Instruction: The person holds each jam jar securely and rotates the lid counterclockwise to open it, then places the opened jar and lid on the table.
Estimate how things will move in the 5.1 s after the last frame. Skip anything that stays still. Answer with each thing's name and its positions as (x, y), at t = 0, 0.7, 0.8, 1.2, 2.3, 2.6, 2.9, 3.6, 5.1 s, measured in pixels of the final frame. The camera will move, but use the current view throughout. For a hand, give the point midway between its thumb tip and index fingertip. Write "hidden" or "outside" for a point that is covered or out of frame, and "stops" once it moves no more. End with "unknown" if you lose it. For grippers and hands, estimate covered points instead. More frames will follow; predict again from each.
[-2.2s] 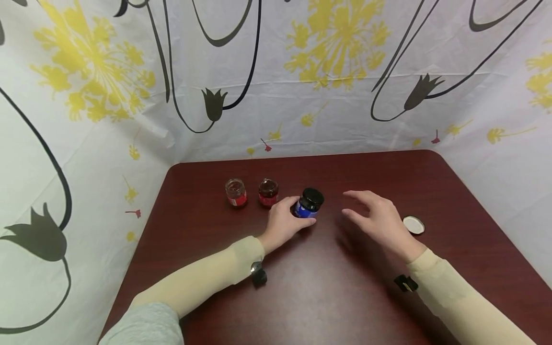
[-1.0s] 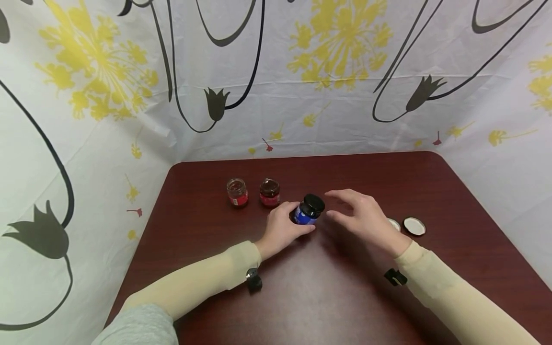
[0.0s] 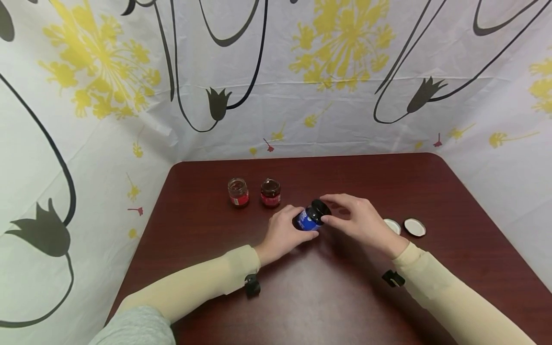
jam jar with blue label: (309, 219) (309, 221) (309, 222) (311, 227) (312, 232) stops
black jar lid with white inside: (322, 208) (323, 210) (323, 211) (325, 215) (325, 221) stops
left hand: (317, 223) (319, 226) (319, 227) (322, 231) (321, 236) stops
right hand: (328, 209) (327, 212) (327, 212) (328, 216) (327, 223) (328, 223) (328, 224) (329, 215) (326, 220)

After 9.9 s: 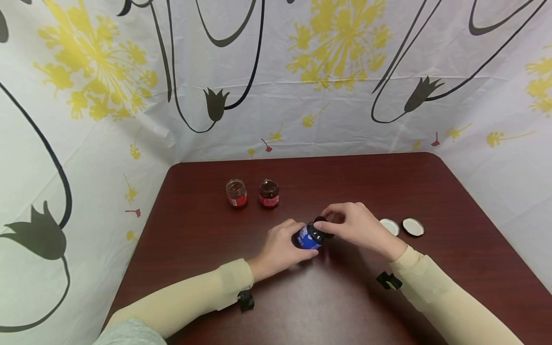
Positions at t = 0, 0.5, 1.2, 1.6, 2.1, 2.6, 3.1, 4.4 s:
jam jar with blue label: (308, 236) (309, 235) (309, 235) (308, 236) (307, 235) (308, 231) (307, 229) (304, 223)
black jar lid with white inside: (323, 226) (324, 227) (325, 227) (325, 226) (325, 225) (326, 224) (328, 225) (335, 231)
left hand: (318, 242) (319, 242) (320, 240) (318, 239) (317, 238) (315, 236) (314, 233) (311, 226)
right hand: (325, 223) (325, 224) (325, 223) (326, 224) (326, 222) (328, 222) (330, 224) (341, 231)

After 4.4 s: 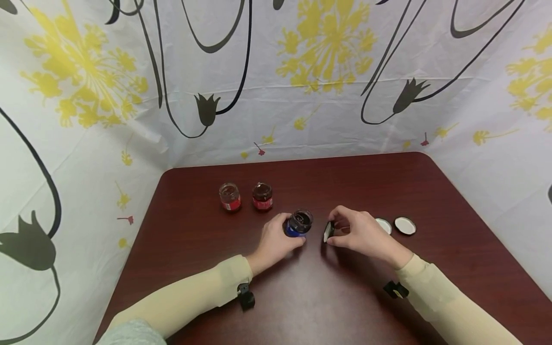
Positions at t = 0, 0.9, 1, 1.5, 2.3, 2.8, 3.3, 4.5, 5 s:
jam jar with blue label: (298, 224) (295, 214) (295, 213) (294, 208) (294, 204) (294, 202) (293, 200) stops
black jar lid with white inside: (328, 232) (331, 235) (332, 235) (332, 238) (337, 229) (342, 231) (342, 231) (345, 230) (348, 230)
left hand: (305, 228) (302, 217) (302, 217) (302, 212) (301, 208) (302, 205) (302, 203) (302, 201) (301, 198)
right hand: (334, 231) (339, 235) (339, 236) (344, 238) (343, 236) (343, 234) (341, 236) (347, 234) (349, 233)

